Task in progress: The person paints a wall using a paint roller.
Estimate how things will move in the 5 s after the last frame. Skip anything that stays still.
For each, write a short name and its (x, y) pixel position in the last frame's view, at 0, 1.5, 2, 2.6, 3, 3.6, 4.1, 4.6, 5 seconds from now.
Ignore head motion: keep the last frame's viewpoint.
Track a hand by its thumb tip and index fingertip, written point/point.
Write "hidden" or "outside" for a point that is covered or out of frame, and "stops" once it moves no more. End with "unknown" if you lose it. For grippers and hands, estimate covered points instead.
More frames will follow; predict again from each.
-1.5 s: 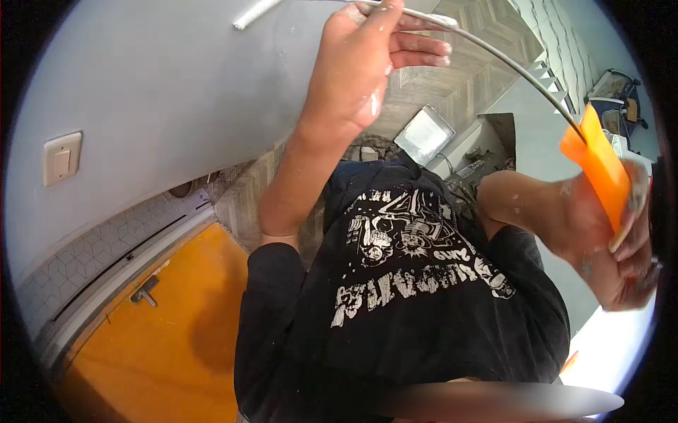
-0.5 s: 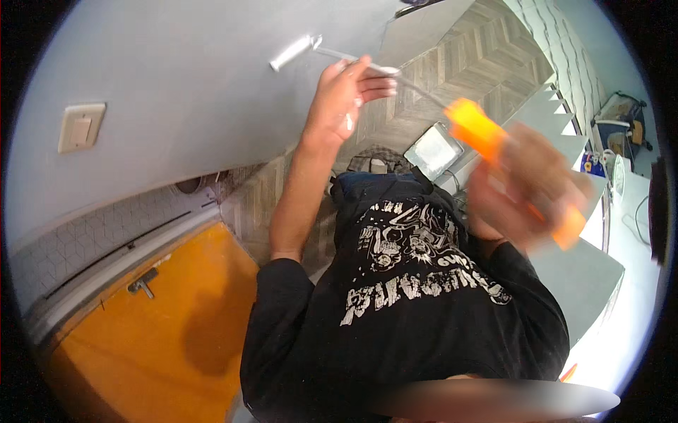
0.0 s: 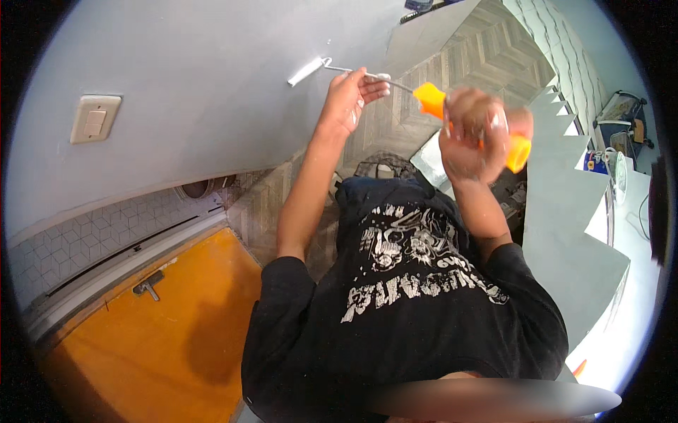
paint roller with orange handle: (397, 85) (416, 86) (436, 83) (464, 77) (523, 53) (459, 71) (518, 44) (489, 38) (490, 41)
left hand: (367, 63)/(377, 71) (383, 58)/(393, 67) (406, 53)/(415, 65) (417, 41)/(429, 55) (470, 13)/(492, 37) (416, 50)/(430, 61) (472, 18)/(488, 33) (452, 24)/(461, 34) (454, 25)/(464, 35)
right hand: (500, 130)/(504, 136) (512, 166)/(510, 170) (550, 194)/(545, 207) (573, 217)/(563, 221) (627, 298)/(625, 283) (564, 134)/(560, 145) (618, 143)/(609, 153) (565, 87)/(564, 98) (571, 105)/(566, 112)

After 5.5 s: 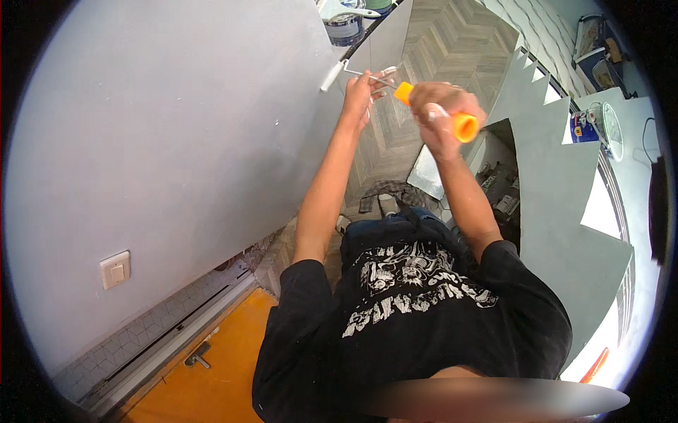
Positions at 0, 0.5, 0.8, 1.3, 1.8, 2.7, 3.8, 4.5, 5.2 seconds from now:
paint roller with orange handle: (386, 82) (395, 86) (391, 81) (401, 84) (411, 102) (398, 109) (375, 141) (357, 137) (346, 155)
left hand: (368, 70)/(381, 75) (372, 70)/(387, 74) (371, 68)/(385, 71) (380, 72)/(395, 76) (378, 86)/(395, 90) (366, 95)/(379, 95) (347, 121)/(360, 117) (342, 126)/(352, 126) (337, 143)/(347, 140)
right hand: (439, 116)/(447, 122) (458, 129)/(466, 138) (445, 115)/(454, 125) (465, 109)/(471, 119) (484, 153)/(486, 160) (469, 151)/(471, 157) (435, 198)/(439, 202) (407, 156)/(412, 167) (380, 181)/(383, 180)

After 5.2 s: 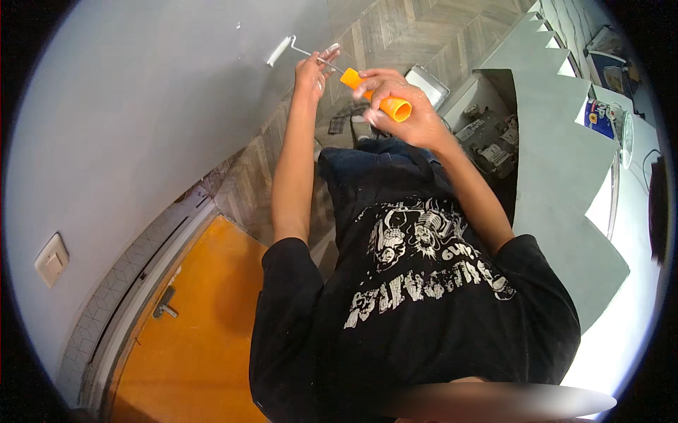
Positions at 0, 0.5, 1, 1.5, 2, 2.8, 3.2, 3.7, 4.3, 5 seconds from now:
paint roller with orange handle: (329, 65) (336, 75) (376, 83) (360, 117) (353, 128) (366, 154) (344, 112) (324, 105) (306, 85) (315, 80)
left hand: (317, 52)/(331, 50) (323, 60)/(331, 63) (364, 60)/(362, 63) (332, 81)/(336, 87) (332, 81)/(337, 88) (348, 92)/(347, 100) (361, 120)/(355, 117) (338, 104)/(337, 107) (321, 83)/(320, 85) (331, 79)/(332, 80)
right hand: (379, 104)/(383, 103) (375, 110)/(367, 108) (502, 240)/(475, 187) (419, 239)/(403, 199) (392, 230)/(383, 204) (410, 270)/(401, 231) (395, 191)/(397, 187) (368, 138)/(369, 141) (353, 117)/(354, 119) (362, 113)/(364, 113)

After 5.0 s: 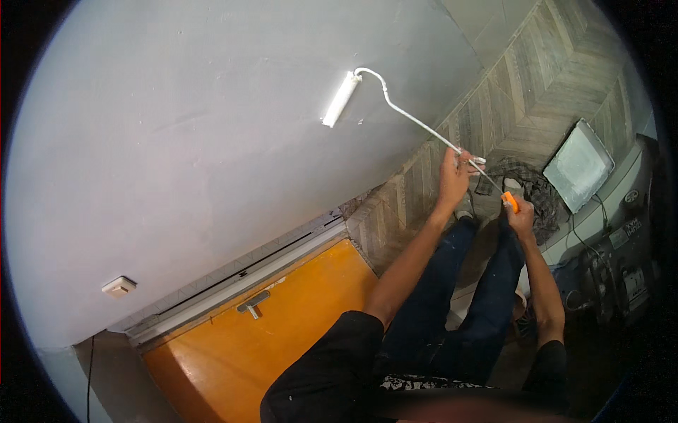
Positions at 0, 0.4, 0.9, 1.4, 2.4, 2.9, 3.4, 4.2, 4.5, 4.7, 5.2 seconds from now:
paint roller with orange handle: (447, 143) (395, 116) (450, 112) (473, 131) (460, 136) (419, 116) (463, 142) (477, 154) (444, 154) (460, 151) (449, 153)
left hand: (465, 150)/(466, 151) (425, 127)/(426, 127) (450, 130)/(454, 133) (479, 145)/(481, 147) (468, 150)/(472, 153) (421, 129)/(426, 130) (468, 148)/(472, 150) (485, 161)/(488, 164) (461, 162)/(465, 162) (471, 159)/(474, 160) (465, 163)/(469, 164)
right hand: (504, 199)/(508, 197) (488, 179)/(494, 174) (498, 181)/(499, 177) (513, 196)/(515, 195) (507, 195)/(510, 195) (481, 168)/(487, 165) (508, 187)/(514, 187) (521, 213)/(527, 214) (507, 205)/(514, 201) (511, 206)/(519, 205) (509, 209)/(516, 208)

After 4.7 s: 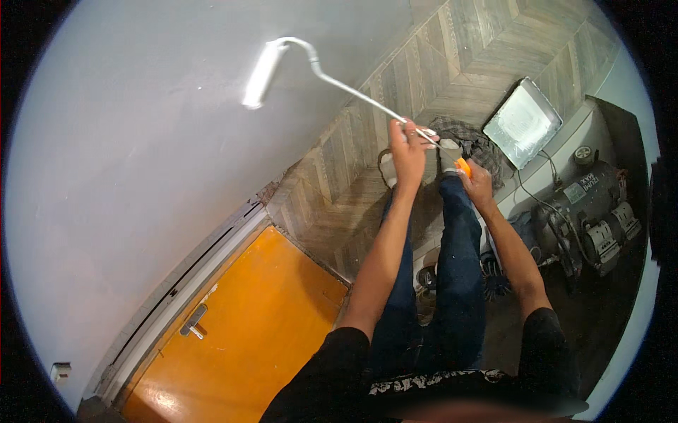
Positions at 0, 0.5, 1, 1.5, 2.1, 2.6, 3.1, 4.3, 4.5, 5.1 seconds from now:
paint roller with orange handle: (389, 112) (377, 117) (442, 124) (464, 122) (465, 125) (470, 128) (472, 130) (464, 154) (472, 149) (472, 146)
small white paint flake: (260, 87) (260, 87) (260, 87) (260, 87) (261, 87) (261, 85) (292, 106) hidden hidden hidden
left hand: (408, 121)/(411, 122) (404, 127)/(407, 127) (383, 127)/(382, 124) (259, 98)/(264, 95) (262, 91)/(266, 89) (261, 88)/(267, 88) (292, 110)/(295, 112) (523, 161)/(521, 159) (524, 153)/(518, 153) (526, 154)/(523, 156)
right hand: (457, 170)/(465, 168) (456, 175)/(464, 172) (483, 192)/(486, 190) (493, 197)/(494, 198) (493, 197)/(493, 199) (495, 200)/(496, 202) (493, 199)/(493, 199) (473, 211)/(469, 224) (474, 206)/(469, 219) (476, 201)/(471, 215)

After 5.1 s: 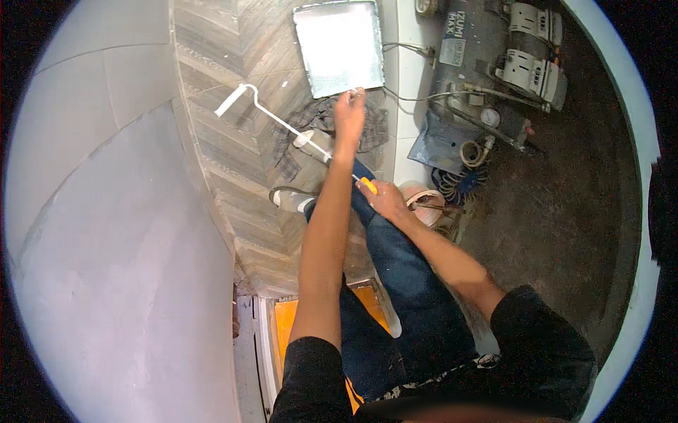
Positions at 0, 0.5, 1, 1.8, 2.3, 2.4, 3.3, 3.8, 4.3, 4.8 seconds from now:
paint roller with orange handle: (309, 142) (362, 91) (365, 91) (380, 90) (376, 87) (372, 88) (379, 88) (367, 102) (296, 210) (188, 270)
left hand: (359, 93)/(361, 94) (292, 93)/(284, 91) (288, 87)/(284, 89) (340, 105)/(331, 92) (302, 121)/(282, 140) (295, 120)/(280, 142) (300, 101)/(289, 86) (310, 123)/(299, 116) (275, 278)/(256, 255) (197, 306)/(196, 285)
right hand: (361, 186)/(373, 193) (387, 127)/(387, 129) (388, 134)/(387, 141) (398, 136)/(393, 146) (395, 134)/(391, 147) (392, 136)/(386, 143) (397, 136)/(391, 148) (399, 159)/(396, 172) (416, 256)/(413, 248) (311, 245)/(313, 232)

